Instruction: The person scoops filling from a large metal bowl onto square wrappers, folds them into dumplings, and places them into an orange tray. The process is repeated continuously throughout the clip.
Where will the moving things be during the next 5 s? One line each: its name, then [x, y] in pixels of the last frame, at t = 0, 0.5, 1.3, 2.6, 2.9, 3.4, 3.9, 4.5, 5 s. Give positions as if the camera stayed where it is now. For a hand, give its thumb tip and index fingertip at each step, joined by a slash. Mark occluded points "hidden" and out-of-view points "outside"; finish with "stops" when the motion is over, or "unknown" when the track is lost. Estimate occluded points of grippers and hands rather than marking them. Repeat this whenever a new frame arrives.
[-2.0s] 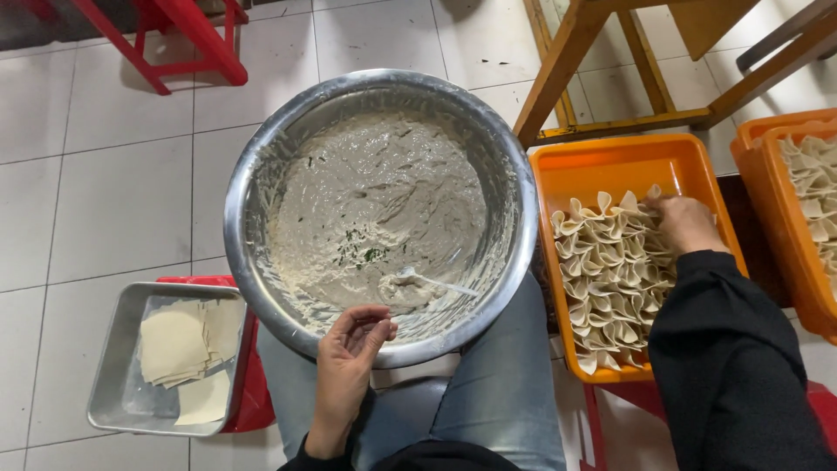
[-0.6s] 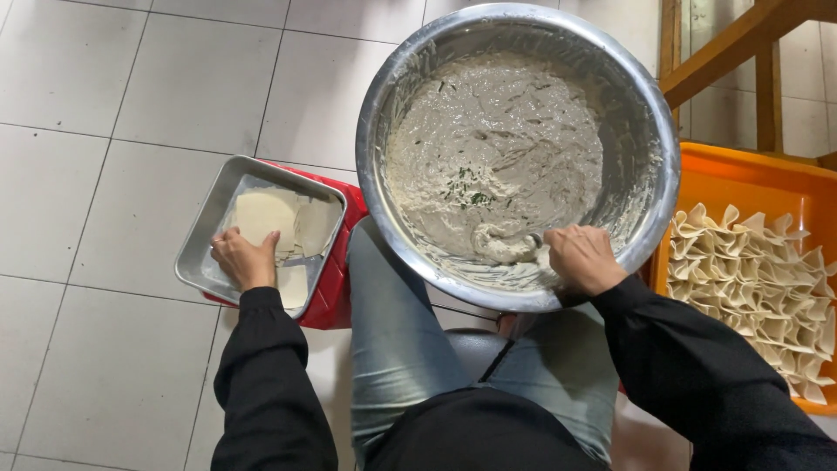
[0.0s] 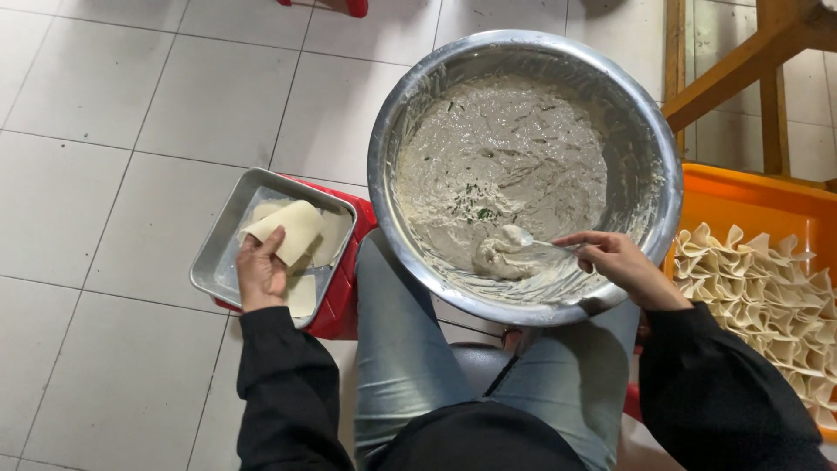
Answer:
metal spoon: [536, 242] [554, 252] [531, 251] [532, 239] [495, 252] hidden hidden [565, 250] [565, 250]
square dumpling wrapper: [286, 230] [403, 239] [476, 247] [444, 239] [462, 238] [472, 261] [516, 261] [567, 292] [615, 302]
left hand: [288, 227]/[266, 216] [387, 238]/[379, 212] [453, 225]/[470, 229] [411, 225]/[431, 223] [417, 224]/[445, 215] [446, 226]/[466, 216] [495, 247]/[509, 242] [544, 283]/[528, 245] [568, 303]/[569, 288]
right hand: [581, 254]/[556, 244] [568, 251]/[562, 252] [572, 274]/[546, 251] [574, 265]/[545, 249] [551, 293]/[517, 267] [519, 271]/[515, 259] [554, 263]/[560, 263] [561, 307]/[574, 296] [595, 311]/[607, 304]

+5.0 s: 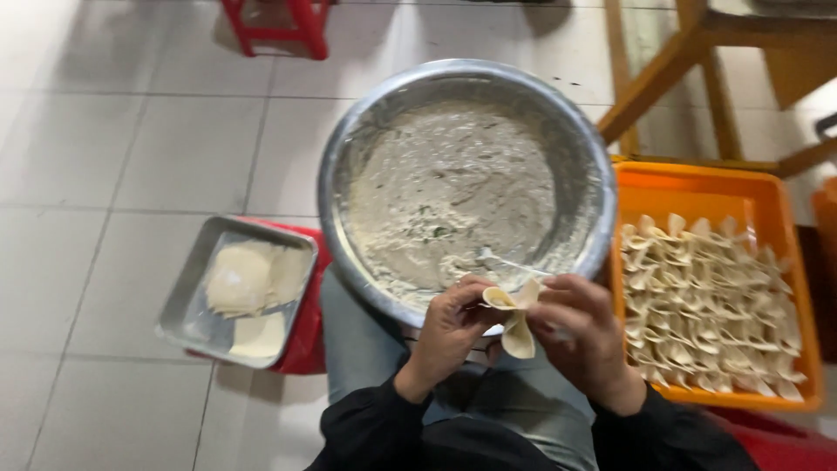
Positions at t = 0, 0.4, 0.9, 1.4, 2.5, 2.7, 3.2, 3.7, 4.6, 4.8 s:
metal spoon: [513, 264] [513, 264] [513, 264] [513, 264] [499, 263] [478, 269] [503, 259] [436, 247] hidden hidden
square dumpling wrapper: [515, 311] [635, 274] [736, 240] hidden hidden hidden hidden hidden hidden hidden
square dumpling wrapper: [239, 275] [239, 275] [239, 275] [239, 275] [245, 262] [243, 262] [238, 241] [364, 246] [319, 245] [311, 255]
left hand: [505, 314]/[505, 300] [517, 295]/[520, 277] [473, 280]/[475, 269] [333, 230]/[326, 226] [251, 283]/[212, 274] [233, 273]/[221, 279] [217, 250]/[217, 244] [359, 249]/[358, 239] [284, 247]/[307, 232] [277, 255]/[296, 242]
right hand: [531, 319]/[536, 312] [630, 280]/[630, 265] [751, 258]/[721, 242] [552, 256]/[548, 219] [540, 266]/[527, 270] [528, 268]/[509, 273] [541, 262]/[527, 264] [493, 256]/[460, 246] [470, 304]/[454, 275] [458, 286]/[435, 281]

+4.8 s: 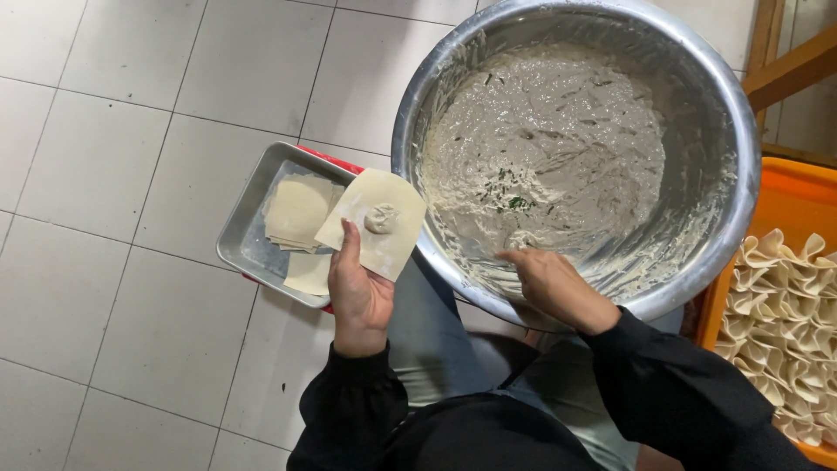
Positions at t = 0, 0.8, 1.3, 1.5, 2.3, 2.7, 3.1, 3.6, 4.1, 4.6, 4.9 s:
metal spoon: hidden [458, 217] [452, 213] [466, 218] hidden hidden [585, 262] stops
square dumpling wrapper: [374, 222] [368, 223] [372, 229] [410, 230] [511, 290] [550, 284] [579, 321] [628, 351] [677, 372] outside [780, 215]
left hand: [337, 217]/[358, 202] [336, 216]/[356, 200] [342, 220]/[362, 205] [384, 216]/[409, 205] [496, 261]/[514, 249] [534, 276]/[542, 255] [561, 289]/[572, 281] [599, 324]/[585, 313] [619, 344]/[628, 331] [545, 285]/[546, 263] [548, 279]/[547, 260]
right hand: [523, 276]/[496, 263] [507, 253]/[477, 228] [498, 243]/[468, 218] [532, 269]/[493, 237] [566, 292]/[570, 286] [593, 302]/[614, 307] [592, 358]/[610, 311] [613, 350]/[631, 339] [635, 373]/[639, 354] outside [771, 225]/[769, 205]

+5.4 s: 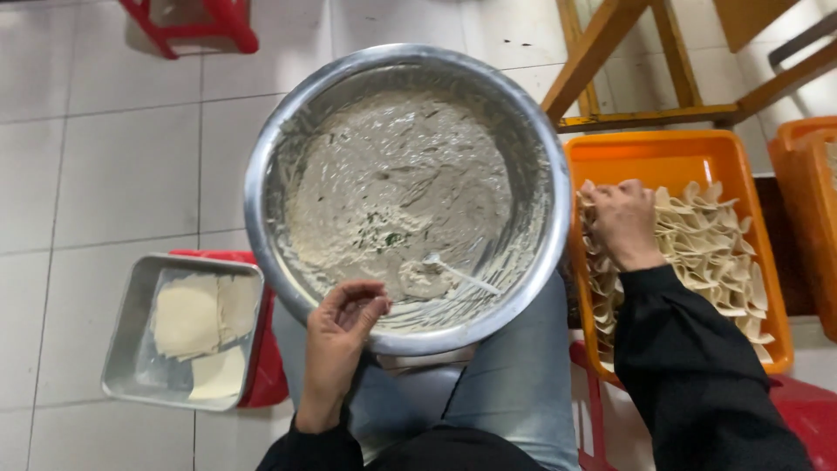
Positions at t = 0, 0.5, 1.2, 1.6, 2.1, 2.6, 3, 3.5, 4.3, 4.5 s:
metal spoon: [460, 273] [472, 258] [486, 241] [440, 274] [429, 249] [410, 257] [416, 246] [423, 237] [446, 250] [446, 250]
square dumpling wrapper: [186, 317] [186, 317] [201, 294] [196, 296] [300, 263] [378, 257] [363, 258] [364, 268] [405, 285] [406, 265]
left hand: [385, 301]/[382, 288] [217, 289]/[200, 284] [212, 312]/[172, 321] [182, 305]/[164, 313] [270, 262]/[296, 229] [346, 248]/[377, 233] [336, 252]/[362, 237] [338, 261]/[363, 251] [384, 276]/[416, 271] [367, 271]/[401, 250]
right hand: [597, 205]/[585, 187] [490, 249]/[467, 238] [523, 230]/[526, 241] [489, 266]/[471, 270] [493, 253]/[466, 240] [477, 290]/[440, 270] [484, 273]/[450, 253] [482, 259]/[455, 243] [441, 281]/[453, 272] [449, 283]/[466, 281]

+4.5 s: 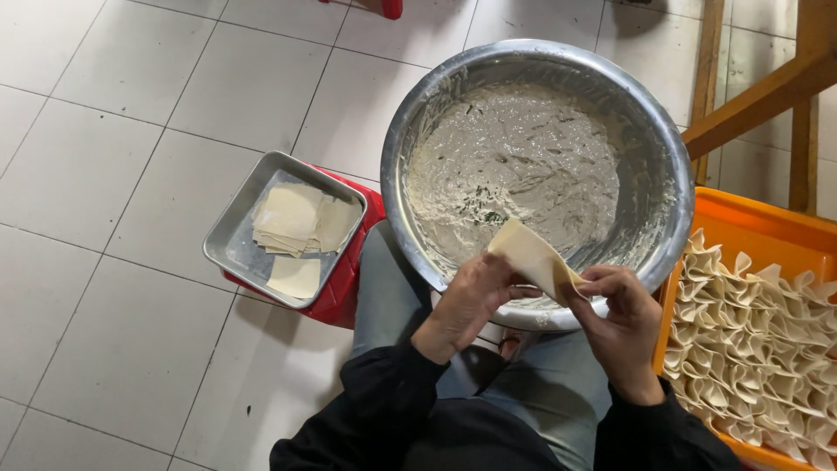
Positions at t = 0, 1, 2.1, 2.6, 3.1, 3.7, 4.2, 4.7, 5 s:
metal spoon: [539, 265] [539, 265] [539, 265] [543, 260] [617, 226] [571, 265] [546, 234] [520, 230] [539, 231]
square dumpling wrapper: [536, 260] [592, 318] [724, 254] hidden hidden hidden hidden hidden hidden
square dumpling wrapper: [288, 213] [288, 213] [288, 213] [288, 213] [292, 211] [285, 192] [447, 212] [492, 227] [487, 228]
left hand: [499, 251]/[527, 246] [571, 314]/[576, 304] [514, 271]/[515, 255] [330, 202]/[320, 194] [303, 223]/[262, 214] [271, 197]/[259, 200] [432, 202]/[435, 191] [470, 208]/[490, 210] [464, 209]/[487, 214]
right hand: [566, 293]/[586, 297] [590, 320]/[614, 315] [720, 272]/[707, 251] [560, 279]/[562, 259] [649, 244]/[647, 248] [601, 260]/[593, 263] [590, 261]/[572, 247] [558, 275]/[544, 248] [578, 273]/[568, 249]

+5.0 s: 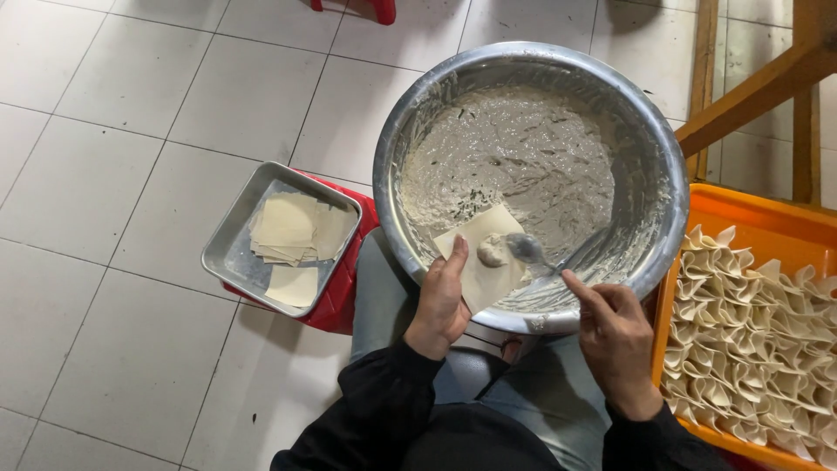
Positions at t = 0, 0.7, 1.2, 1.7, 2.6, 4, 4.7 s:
metal spoon: [539, 258] [561, 269] [574, 256] [590, 240] [590, 240] [582, 240] [573, 249]
square dumpling wrapper: [485, 256] [479, 258] [519, 282] [542, 284] [609, 334] hidden hidden
left hand: [461, 236]/[485, 240] [458, 234]/[482, 231] [507, 266]/[525, 275] [531, 280]/[534, 270] [572, 330]/[575, 326] [367, 203]/[363, 198] [298, 236]/[287, 231]
right hand: [582, 299]/[570, 275] [585, 280]/[576, 279] [553, 280]/[558, 279] [601, 298]/[595, 278] [600, 350]/[584, 339] [601, 237]/[588, 236] [594, 242]/[599, 249]

